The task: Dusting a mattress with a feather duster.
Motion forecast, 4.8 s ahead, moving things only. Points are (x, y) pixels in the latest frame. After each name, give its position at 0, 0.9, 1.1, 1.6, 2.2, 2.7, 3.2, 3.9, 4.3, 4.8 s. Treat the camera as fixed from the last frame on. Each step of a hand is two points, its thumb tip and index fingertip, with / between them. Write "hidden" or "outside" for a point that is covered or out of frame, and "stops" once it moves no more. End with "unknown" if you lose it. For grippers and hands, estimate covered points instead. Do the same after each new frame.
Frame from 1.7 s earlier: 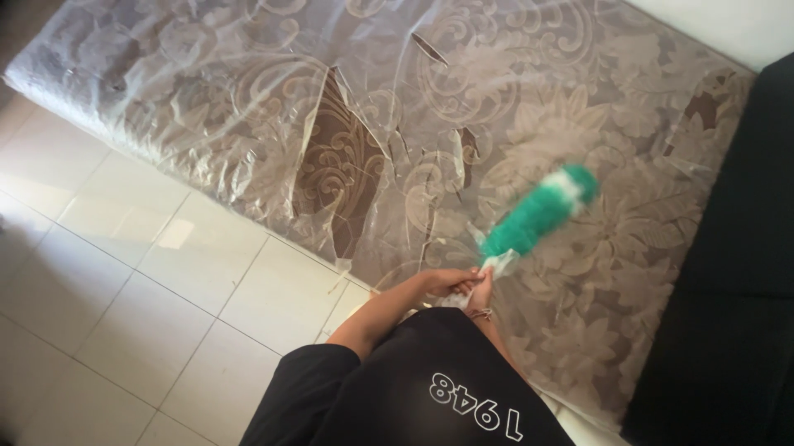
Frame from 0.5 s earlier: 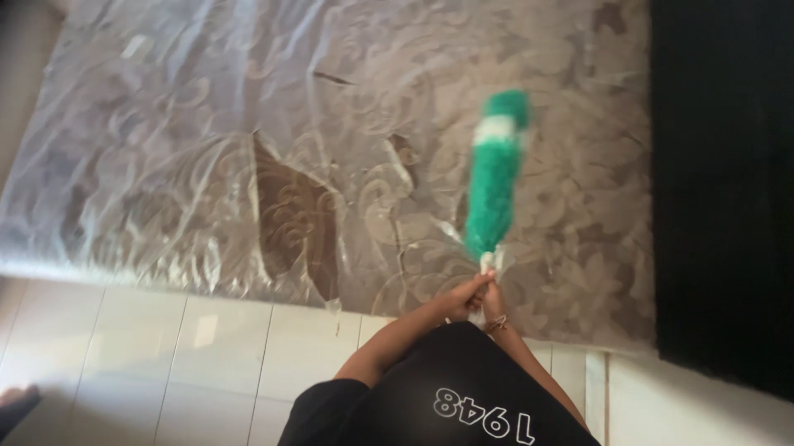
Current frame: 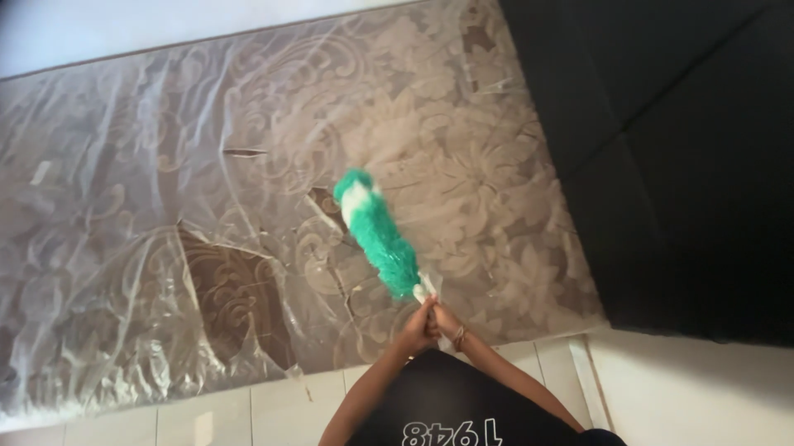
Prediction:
green and white feather duster: (383, 244) (481, 232) (471, 252) (459, 255) (391, 218) (399, 192) (469, 93) outside outside (376, 77)
left hand: (432, 295)/(432, 312) (468, 303)/(459, 322) (457, 320)/(449, 341) (430, 325)/(430, 332) (382, 292)/(383, 302) (393, 258)/(398, 268) (444, 150)/(448, 161) (469, 9)/(483, 14) (470, 29)/(478, 37) (431, 127)/(441, 126)
right hand: (431, 299)/(429, 315) (465, 306)/(454, 322) (452, 316)/(441, 330) (420, 314)/(410, 329) (389, 280)/(377, 294) (400, 254)/(395, 269) (447, 137)/(438, 150) (471, 10)/(468, 19) (478, 22)/(470, 32) (438, 103)/(434, 115)

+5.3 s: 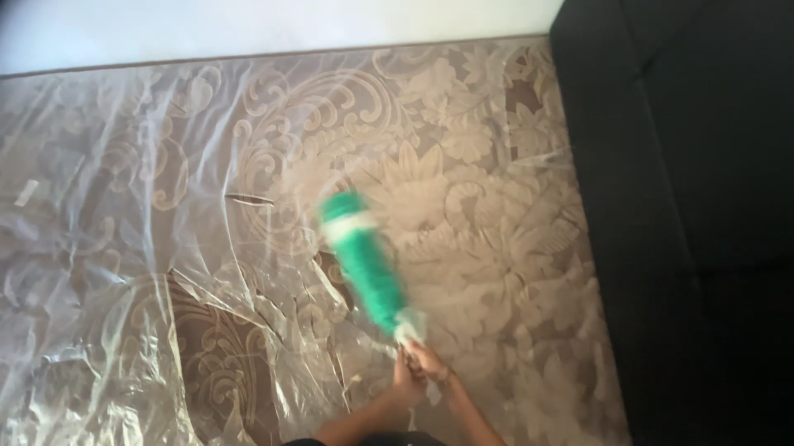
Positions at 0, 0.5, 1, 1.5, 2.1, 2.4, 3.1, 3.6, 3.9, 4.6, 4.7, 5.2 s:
green and white feather duster: (371, 275) (469, 332) (320, 312) (323, 360) (312, 359) (282, 380) (379, 330) (461, 287) (400, 206) (410, 32) (338, 81) (410, 184)
left hand: (401, 342)/(413, 356) (418, 390)/(420, 407) (338, 401)/(342, 423) (298, 439)/outside outside outside (360, 412)/(362, 429) (428, 339)/(426, 354) (416, 271)/(413, 290) (419, 82)/(432, 84) (386, 106)/(404, 105) (388, 256)/(390, 267)
right hand: (413, 337)/(406, 349) (431, 391)/(417, 394) (354, 395)/(351, 418) (304, 435)/outside (295, 439)/(281, 444) outside (374, 396)/(369, 409) (433, 338)/(422, 351) (423, 269)/(423, 286) (431, 88)/(425, 99) (396, 127)/(399, 133) (395, 253)/(382, 260)

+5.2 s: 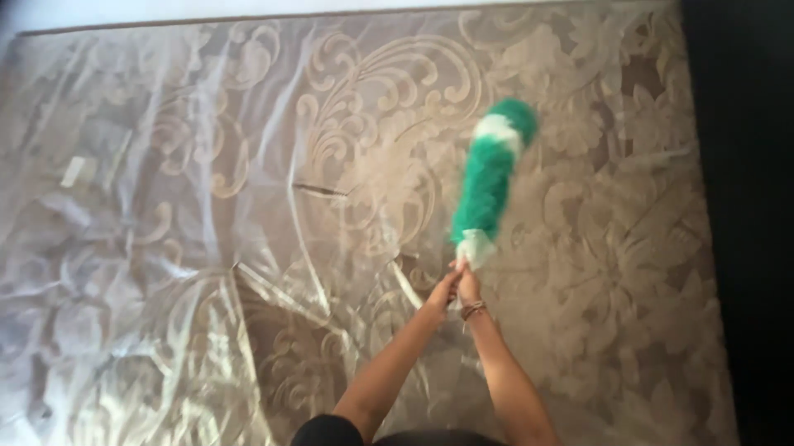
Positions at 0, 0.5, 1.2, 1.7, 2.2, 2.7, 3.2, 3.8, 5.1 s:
green and white feather duster: (486, 186) (395, 302) (453, 330) (463, 354) (520, 396) (513, 354) (435, 343) (387, 361) (422, 357)
left hand: (460, 269)/(461, 279) (437, 389)/(436, 405) (452, 418)/(454, 439) (451, 426)/(443, 442) (457, 433)/(455, 445) (465, 429)/(464, 443) (464, 424)/(455, 441) (411, 433)/outside (385, 431)/(392, 435)
right hand: (462, 261)/(448, 266) (436, 394)/(427, 397) (459, 425)/(448, 435) (451, 417)/(446, 435) (469, 418)/(453, 428) (478, 419)/(463, 433) (466, 416)/(452, 429) (409, 420)/(407, 436) (393, 402)/(386, 417)

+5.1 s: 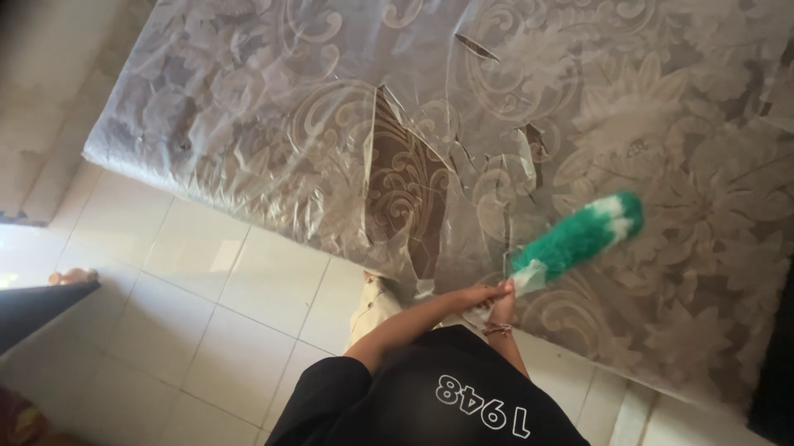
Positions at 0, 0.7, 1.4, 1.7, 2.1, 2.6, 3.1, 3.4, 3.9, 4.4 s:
green and white feather duster: (567, 244) (314, 166) (433, 109) (297, 133) (457, 118) (364, 92) (381, 138) (494, 148) (437, 169) (564, 263)
left hand: (509, 288)/(502, 303) (362, 209)/(364, 232) (401, 178)/(401, 199) (361, 159)/(380, 167) (391, 180)/(397, 193) (372, 162)/(371, 174) (396, 198)/(398, 216) (443, 216)/(446, 232) (449, 243)/(455, 261) (488, 285)/(476, 289)
right hand: (513, 279)/(500, 289) (365, 211)/(361, 226) (406, 178)/(403, 190) (364, 176)/(364, 187) (403, 167)/(396, 174) (369, 186)/(364, 195) (386, 213)/(380, 216) (439, 223)/(429, 228) (431, 253)/(428, 254) (476, 280)/(464, 282)

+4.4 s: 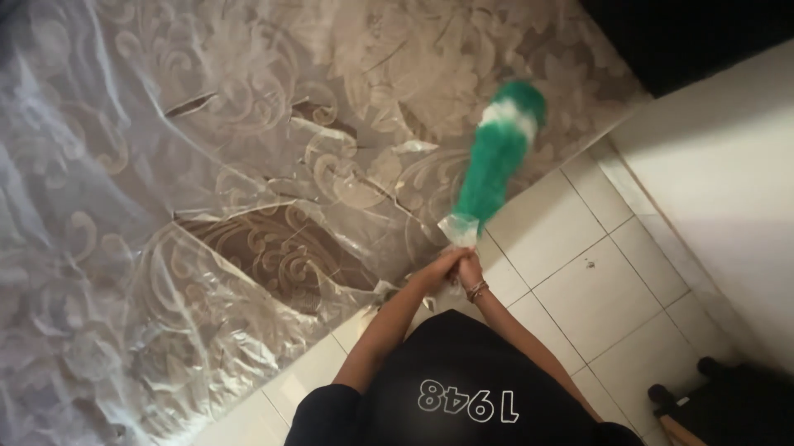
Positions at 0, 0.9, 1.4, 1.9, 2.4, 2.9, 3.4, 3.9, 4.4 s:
green and white feather duster: (491, 168) (498, 151) (507, 41) (425, 103) (489, 54) (442, 68) (302, 286) (309, 143) (322, 98)
left hand: (470, 249)/(466, 260) (461, 233)/(462, 247) (535, 177)/(530, 151) (509, 148)/(520, 156) (504, 152)/(512, 169) (447, 165)/(457, 174) (371, 247)/(388, 243) (368, 206)/(386, 213) (364, 180)/(385, 194)
right hand: (457, 248)/(453, 260) (452, 227)/(449, 241) (508, 157)/(502, 167) (500, 159)/(501, 165) (492, 151)/(492, 162) (439, 149)/(439, 160) (380, 251)/(391, 256) (365, 208)/(373, 214) (374, 182)/(377, 192)

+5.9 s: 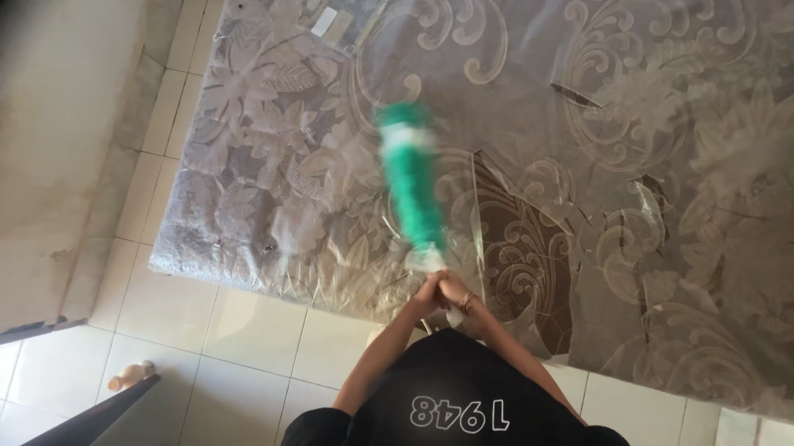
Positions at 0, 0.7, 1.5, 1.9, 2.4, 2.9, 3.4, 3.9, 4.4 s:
green and white feather duster: (414, 192) (437, 167) (366, 141) (534, 25) (365, 53) outside (479, 17) (407, 90) (653, 172)
left hand: (447, 269)/(451, 284) (445, 244)/(454, 259) (453, 172)/(465, 189) (491, 108)/(495, 129) (450, 92)/(459, 104) (444, 69)/(443, 88) (470, 112)/(468, 127) (479, 122)/(480, 143) (575, 175)/(562, 189)
right hand: (432, 271)/(431, 278) (442, 248)/(436, 253) (448, 189)/(447, 198) (491, 102)/(484, 111) (443, 98)/(446, 115) (450, 63)/(447, 74) (478, 102)/(471, 114) (471, 135)/(464, 148) (572, 175)/(556, 178)

